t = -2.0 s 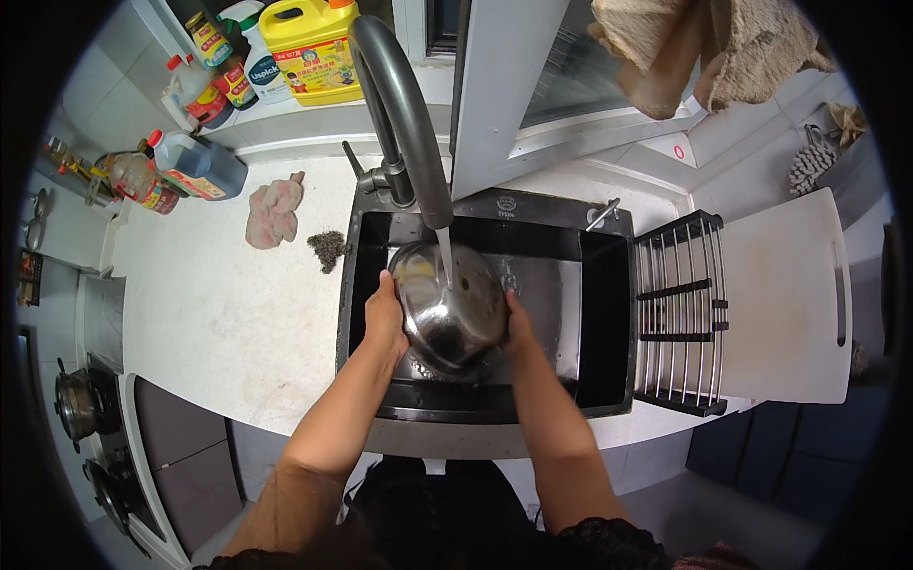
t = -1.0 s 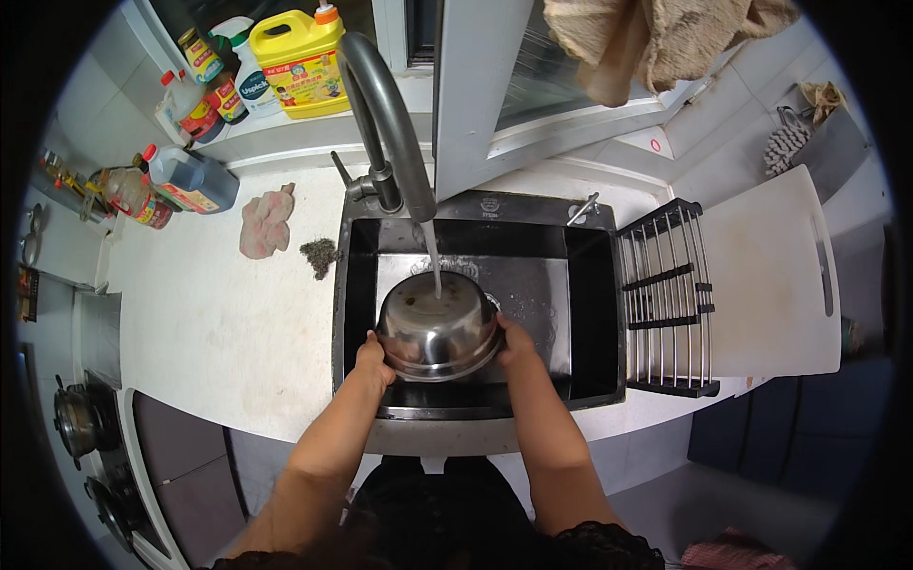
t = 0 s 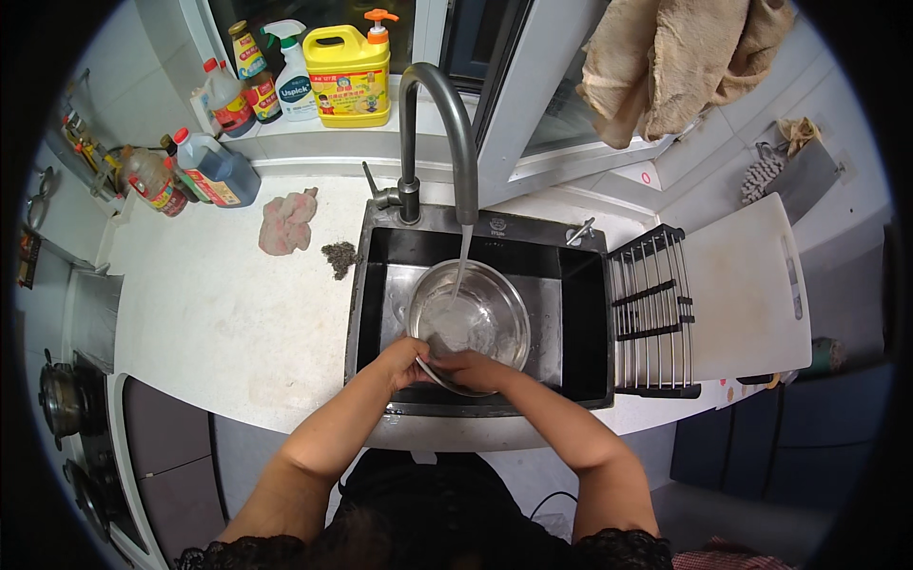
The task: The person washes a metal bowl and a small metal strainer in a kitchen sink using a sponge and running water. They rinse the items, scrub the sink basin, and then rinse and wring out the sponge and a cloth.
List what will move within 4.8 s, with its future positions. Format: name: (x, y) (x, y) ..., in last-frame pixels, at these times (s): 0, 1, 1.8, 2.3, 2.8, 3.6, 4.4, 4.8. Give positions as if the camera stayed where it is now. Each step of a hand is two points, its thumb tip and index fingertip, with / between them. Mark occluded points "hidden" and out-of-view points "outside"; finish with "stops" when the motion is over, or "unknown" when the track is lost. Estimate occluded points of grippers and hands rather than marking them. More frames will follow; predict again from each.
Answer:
stainless steel bowl: (468, 325) (456, 348) (468, 327) (451, 290) (447, 281) (478, 333) (448, 320) (440, 302)
gray square scouring sponge: (451, 339) hidden hidden hidden hidden (542, 368) (453, 274) (453, 278)
left hand: (426, 356)/(439, 348) (428, 366)/(431, 345) (429, 364)/(441, 351) (411, 343)/(410, 306) (403, 316)/(402, 301) (447, 351)/(433, 339) (420, 287)/(422, 317) (380, 289)/(408, 297)
right hand: (453, 377)/(438, 358) (435, 293)/(435, 279) (460, 300)/(464, 283) (457, 350)/(450, 340) (492, 309)/(497, 306) (523, 352)/(523, 353) (444, 297)/(451, 276) (500, 304)/(493, 304)

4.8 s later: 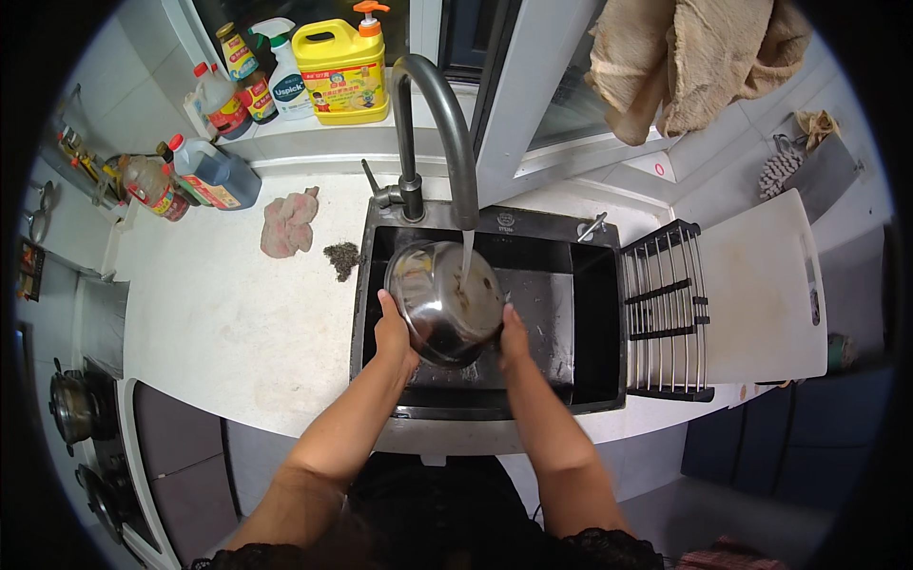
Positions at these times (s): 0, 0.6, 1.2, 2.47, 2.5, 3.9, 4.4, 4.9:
stainless steel bowl: (445, 302) (443, 317) (454, 330) (502, 329) (502, 332) (564, 316) (522, 325) (476, 325)
gray square scouring sponge: (457, 279) (456, 287) (502, 376) (561, 384) (560, 387) hidden hidden hidden
left hand: (381, 292)/(412, 298) (420, 274)/(441, 275) (412, 283)/(424, 289) (389, 192)/(362, 181) (391, 187)/(364, 175) (495, 319)/(505, 275) (461, 318)/(474, 289) (411, 322)/(416, 293)
right hand: (507, 303)/(500, 302) (465, 321)/(463, 304) (512, 322)/(508, 328) (558, 354)/(562, 354) (557, 356)/(561, 356) (575, 323)/(579, 314) (570, 313)/(560, 320) (563, 302)/(553, 316)

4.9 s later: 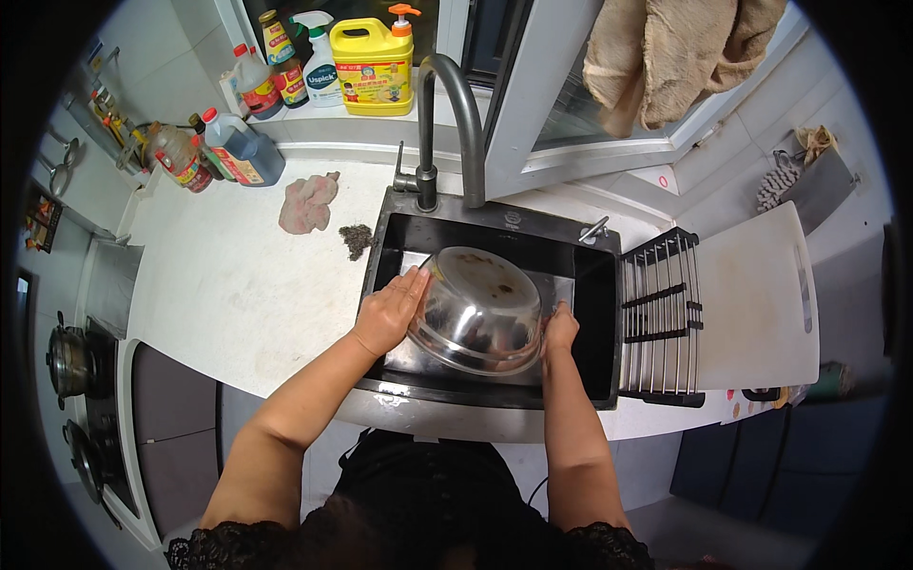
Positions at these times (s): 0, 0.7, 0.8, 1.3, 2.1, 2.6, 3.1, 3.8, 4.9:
stainless steel bowl: (478, 309) (454, 290) (451, 285) (451, 297) (434, 293) (389, 258) (372, 266) (218, 233) (215, 235)
gray square scouring sponge: hidden hidden hidden hidden hidden (516, 329) (513, 330) (283, 262) (292, 224)
pink cleaning cloth: (307, 204) (307, 204) (307, 204) (307, 204) (307, 204) (307, 204) (307, 204) (307, 204) (255, 348)
left hand: (417, 297)/(424, 269) (390, 296)/(389, 259) (388, 296)/(387, 260) (391, 298)/(392, 266) (377, 305)/(371, 275) (350, 308)/(352, 298) (340, 319)/(346, 312) (215, 280)/(221, 280) (243, 286)/(247, 281)
right hand: (563, 299)/(553, 311) (522, 300)/(520, 282) (521, 302)/(518, 286) (528, 317)/(521, 295) (518, 315)/(511, 294) (529, 283)/(518, 306) (521, 296)/(512, 310) (284, 248)/(285, 245) (256, 375)/(245, 350)

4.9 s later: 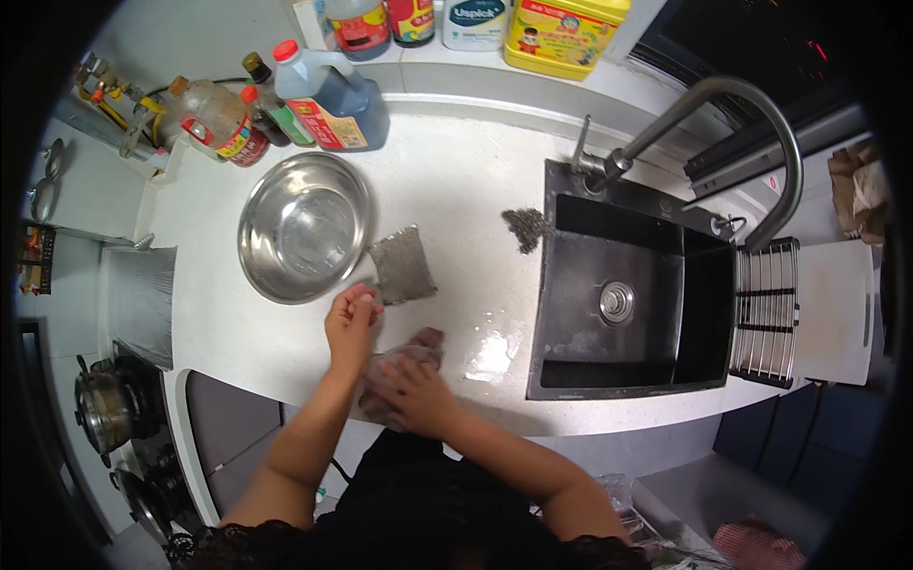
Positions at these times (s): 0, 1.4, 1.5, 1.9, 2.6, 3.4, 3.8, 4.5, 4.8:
pink cleaning cloth: (397, 376) (477, 259) (490, 235) (484, 314) (686, 397) (578, 391) (536, 409) (574, 378) (512, 350)
steel wool scrubber: (524, 227) (456, 203) (458, 206) (437, 218) (592, 300) (572, 314) (554, 292) (481, 265) (486, 247)
left hand: (365, 297)/(364, 287) (460, 214)/(458, 190) (458, 217)/(456, 193) (438, 227)/(439, 207) (587, 307)/(589, 288) (564, 302)/(569, 297) (548, 277)/(557, 274) (480, 270)/(472, 250) (486, 256)/(475, 237)
right hand: (401, 408)/(383, 382) (467, 266)/(469, 241) (473, 240)/(477, 214) (476, 326)/(469, 301) (685, 405)/(693, 393) (572, 402)/(569, 393) (537, 423)/(526, 417) (559, 396)/(555, 387) (520, 361)/(504, 350)

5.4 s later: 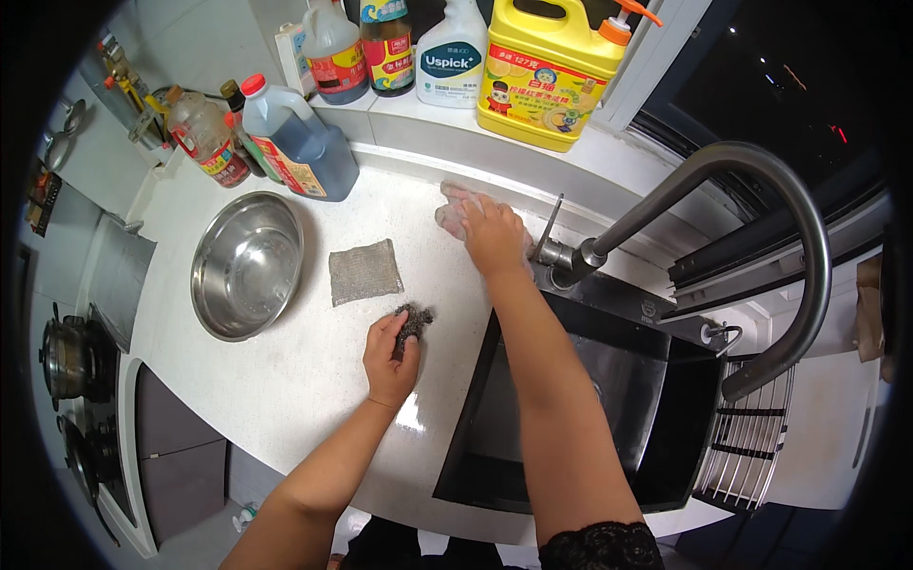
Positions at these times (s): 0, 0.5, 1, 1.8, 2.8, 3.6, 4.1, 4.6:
pink cleaning cloth: (465, 212) (645, 339) (645, 328) (577, 311) (524, 237) (534, 222) (581, 273) (609, 272)
steel wool scrubber: (411, 325) (409, 325) (455, 318) (473, 322) (417, 341) (404, 343) (405, 340) (410, 337)
left hand: (410, 339)/(407, 315) (405, 338)/(403, 314) (448, 327)/(448, 307) (469, 330)/(467, 311) (408, 353)/(406, 332) (398, 354)/(400, 333) stops
right hand: (470, 225)/(471, 206) (652, 338)/(655, 328) (662, 308)/(667, 296) (590, 335)/(576, 311) (513, 249)/(537, 231) (546, 233)/(546, 231) (583, 261)/(579, 246) (598, 296)/(594, 267)

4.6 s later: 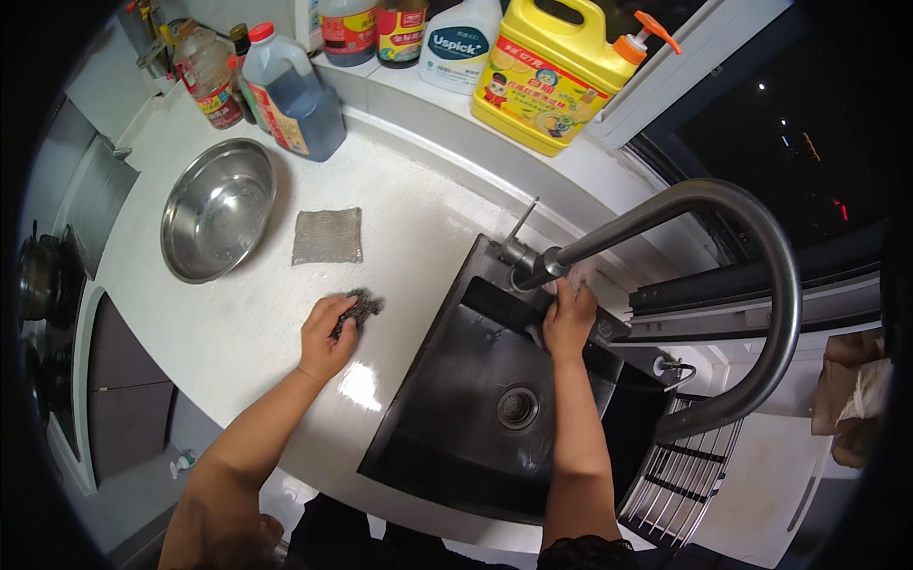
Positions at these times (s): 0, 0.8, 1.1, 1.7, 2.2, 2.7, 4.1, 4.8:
pink cleaning cloth: (573, 284) (386, 349) (337, 428) (513, 501) (452, 502) (473, 480) (511, 405) (490, 371)
steel wool scrubber: (358, 309) (346, 304) (330, 306) (383, 384) (404, 384) (394, 336) (395, 323) (395, 323)
left hand: (347, 321)/(352, 301) (343, 311)/(345, 294) (321, 313)/(329, 295) (372, 384)/(384, 369) (391, 386)/(402, 372) (384, 340)/(390, 324) (512, 380)/(511, 383) (514, 372)/(511, 366)
right hand: (557, 305)/(558, 276) (406, 374)/(398, 357) (327, 444)/(321, 433) (516, 515)/(515, 504) (435, 525)/(447, 510) (474, 499)/(472, 487) (533, 388)/(534, 378) (495, 364)/(488, 364)

